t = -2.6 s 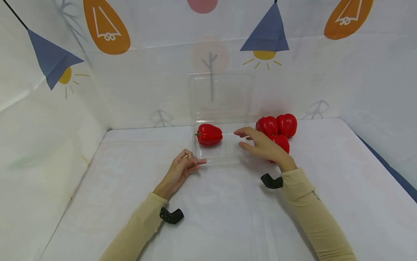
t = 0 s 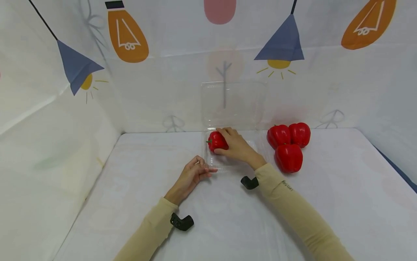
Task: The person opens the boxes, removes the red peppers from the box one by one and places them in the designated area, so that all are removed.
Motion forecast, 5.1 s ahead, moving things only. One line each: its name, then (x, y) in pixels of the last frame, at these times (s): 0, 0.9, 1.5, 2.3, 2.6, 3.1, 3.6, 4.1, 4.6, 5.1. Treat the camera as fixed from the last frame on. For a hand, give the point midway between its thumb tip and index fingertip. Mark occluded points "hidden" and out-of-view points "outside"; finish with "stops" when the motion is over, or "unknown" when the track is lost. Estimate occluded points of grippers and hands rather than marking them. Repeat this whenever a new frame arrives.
red bell pepper: (220, 142) (222, 143) (226, 143) (231, 144) (233, 145) (239, 144) (244, 143) (250, 143) (255, 142) (259, 141)
right hand: (216, 141) (219, 141) (224, 140) (230, 142) (233, 142) (240, 142) (244, 140) (251, 139) (258, 136) (262, 134)

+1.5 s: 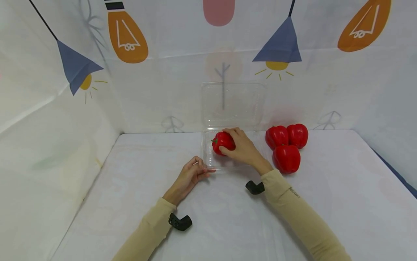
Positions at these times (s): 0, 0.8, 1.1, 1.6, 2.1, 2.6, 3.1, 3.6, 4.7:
red bell pepper: (224, 144) (229, 145) (232, 146) (237, 145) (242, 144) (248, 144) (253, 142) (257, 141) (270, 139)
right hand: (222, 140) (229, 142) (232, 142) (238, 142) (243, 140) (250, 139) (256, 136) (260, 135) (277, 129)

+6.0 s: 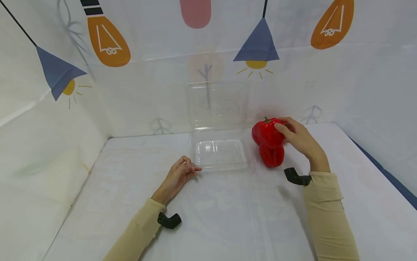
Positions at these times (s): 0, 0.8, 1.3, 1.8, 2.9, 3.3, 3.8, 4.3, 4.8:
red bell pepper: (270, 133) (282, 134) (287, 135) (292, 138) (295, 147) (294, 149) stops
right hand: (278, 123) (291, 122) (296, 124) (300, 127) (301, 138) (299, 140) stops

